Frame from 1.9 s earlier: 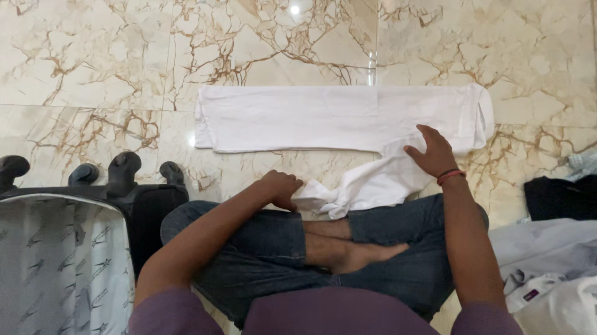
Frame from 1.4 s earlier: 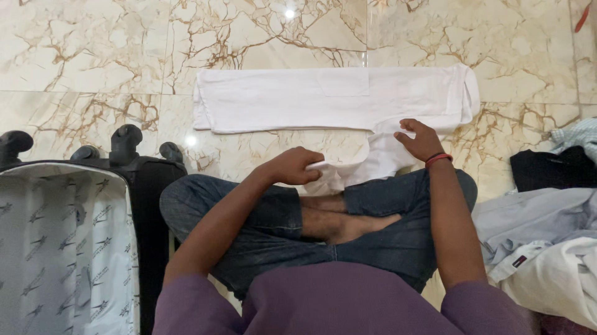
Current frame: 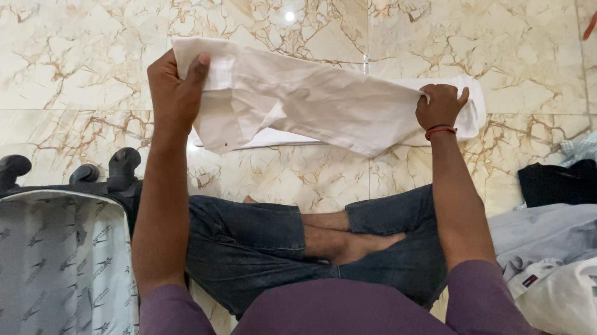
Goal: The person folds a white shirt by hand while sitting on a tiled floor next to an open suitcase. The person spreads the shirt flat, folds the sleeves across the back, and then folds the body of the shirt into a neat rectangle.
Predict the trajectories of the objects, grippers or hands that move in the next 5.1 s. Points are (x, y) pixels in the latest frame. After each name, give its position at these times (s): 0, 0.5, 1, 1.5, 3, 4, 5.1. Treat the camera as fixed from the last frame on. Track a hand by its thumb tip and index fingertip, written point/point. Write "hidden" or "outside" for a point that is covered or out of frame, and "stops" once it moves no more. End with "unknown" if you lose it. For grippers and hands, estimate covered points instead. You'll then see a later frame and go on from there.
white shirt with black buttons: (336, 110) (329, 106) (328, 112) (333, 114) (330, 120) stops
left hand: (206, 55)/(209, 60) (189, 67)/(192, 70) (185, 71)/(187, 78) (207, 85)/(185, 91) (240, 117)/(235, 111) (263, 125)/(261, 120) (263, 129)/(266, 122)
right hand: (423, 99)/(422, 95) (397, 83)/(394, 81) (379, 100)/(389, 83) (364, 122)/(377, 104) (271, 132)/(273, 120) (268, 131)/(264, 126) (270, 132)/(275, 127)

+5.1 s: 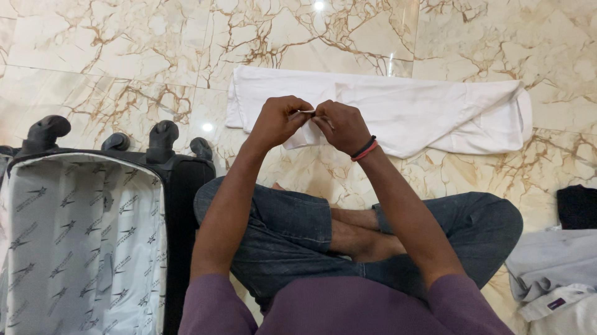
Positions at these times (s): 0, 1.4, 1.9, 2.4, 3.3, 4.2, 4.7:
white shirt with black buttons: (378, 113) (382, 115) (383, 117) (386, 113) (391, 158) (407, 195) (407, 196)
left hand: (307, 115)/(310, 109) (310, 117)/(311, 114) (314, 116)/(313, 109) (308, 109)/(311, 102) (309, 141)/(315, 136) (336, 185)/(336, 183) (339, 195)/(342, 191)
right hand: (314, 119)/(319, 114) (318, 120)/(319, 115) (321, 115)/(321, 111) (345, 112)/(356, 94) (389, 174)/(406, 149) (348, 178)/(348, 179) (354, 180)/(352, 180)

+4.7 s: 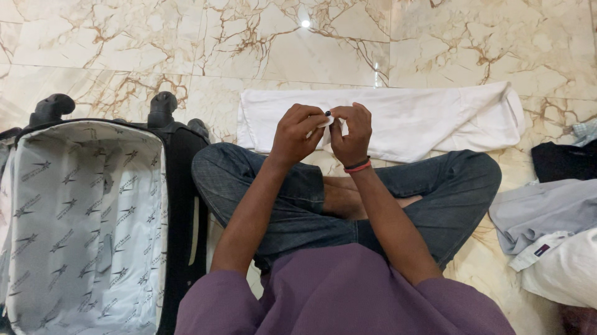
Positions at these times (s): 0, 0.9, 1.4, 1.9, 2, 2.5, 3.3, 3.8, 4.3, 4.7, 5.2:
left hand: (324, 126)/(326, 119) (326, 123)/(327, 119) (325, 126)/(327, 122) (325, 121)/(321, 105) (326, 125)/(321, 106) (332, 126)/(321, 122) (319, 125)/(321, 116) (323, 120)/(320, 113) (319, 117)/(319, 105) (315, 115)/(315, 103) (314, 113)/(313, 100)
right hand: (336, 118)/(334, 114) (338, 125)/(337, 122) (335, 126)/(334, 123) (341, 122)/(341, 121) (343, 122)/(343, 120) (344, 123)/(345, 122) (334, 130)/(338, 126) (335, 131)/(337, 127) (334, 129)/(337, 123) (328, 131)/(331, 128) (325, 126)/(325, 121)

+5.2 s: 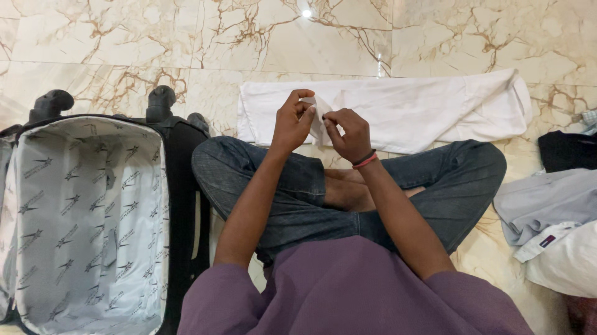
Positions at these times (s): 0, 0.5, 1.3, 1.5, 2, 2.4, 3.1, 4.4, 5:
white shirt with black buttons: (382, 112) (383, 113) (382, 112) (382, 112) (382, 111) (381, 111) (382, 111) (373, 104) (370, 94)
left hand: (313, 108)/(312, 95) (313, 111)/(312, 94) (316, 110)/(309, 88) (311, 107)/(306, 88) (307, 108)/(301, 91) (308, 112)/(305, 94) (299, 100)/(295, 85) (255, 89)/(259, 68) (257, 70)/(260, 55)
right hand: (324, 122)/(324, 116) (320, 122)/(327, 115) (320, 120)/(324, 115) (319, 119)/(322, 117) (325, 116)/(323, 109) (326, 123)/(320, 114) (318, 128)/(311, 115) (374, 113)/(376, 95) (352, 88)/(345, 71)

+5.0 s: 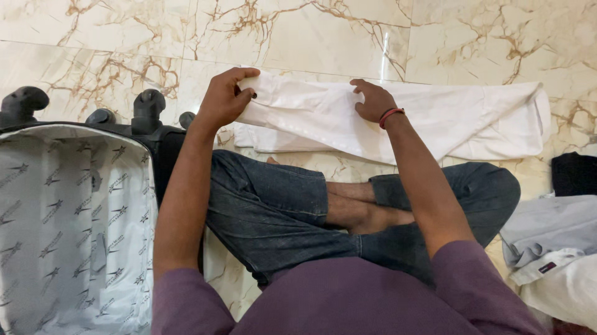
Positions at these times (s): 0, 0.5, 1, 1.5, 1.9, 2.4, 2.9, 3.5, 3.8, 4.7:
white shirt with black buttons: (382, 122) (385, 111) (384, 115) (384, 115) (377, 98) (384, 94) (388, 100) (387, 100) (388, 92) (368, 40)
left hand: (252, 92)/(257, 74) (245, 95)/(251, 73) (238, 107)/(244, 87) (252, 111)/(247, 79) (296, 123)/(291, 90) (294, 129)/(282, 85) (291, 130)/(277, 83) (281, 137)/(265, 86) (284, 129)/(268, 97) (333, 162)/(338, 144)
right hand: (361, 105)/(355, 84) (374, 75)/(366, 65) (366, 97)/(372, 78) (372, 101)/(391, 82) (366, 84)/(383, 62) (341, 96)/(350, 71) (436, 88)/(462, 72) (371, 117)/(402, 107) (377, 100)/(407, 90) (340, 65)/(351, 39)

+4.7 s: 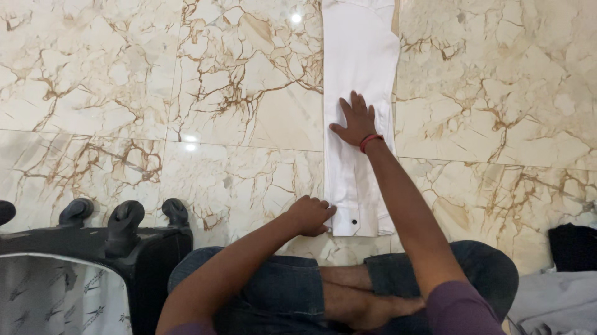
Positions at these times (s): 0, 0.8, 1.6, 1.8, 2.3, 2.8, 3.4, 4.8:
white shirt with black buttons: (360, 104) (359, 107) (358, 113) (356, 114) (352, 119) (351, 123) (351, 129) (350, 130)
left hand: (327, 230)/(332, 209) (322, 198)/(327, 194) (323, 197)/(328, 192) (325, 202)/(328, 196) (324, 181)/(314, 177) (323, 193)/(316, 194) (316, 203)/(310, 202) (309, 187)/(322, 173)
right hand: (332, 126)/(343, 99) (391, 208)/(372, 194) (378, 205)/(373, 203) (381, 212)/(374, 208) (382, 179)/(388, 168) (375, 192)/(386, 167) (376, 212)/(387, 180) (379, 194)/(363, 177)

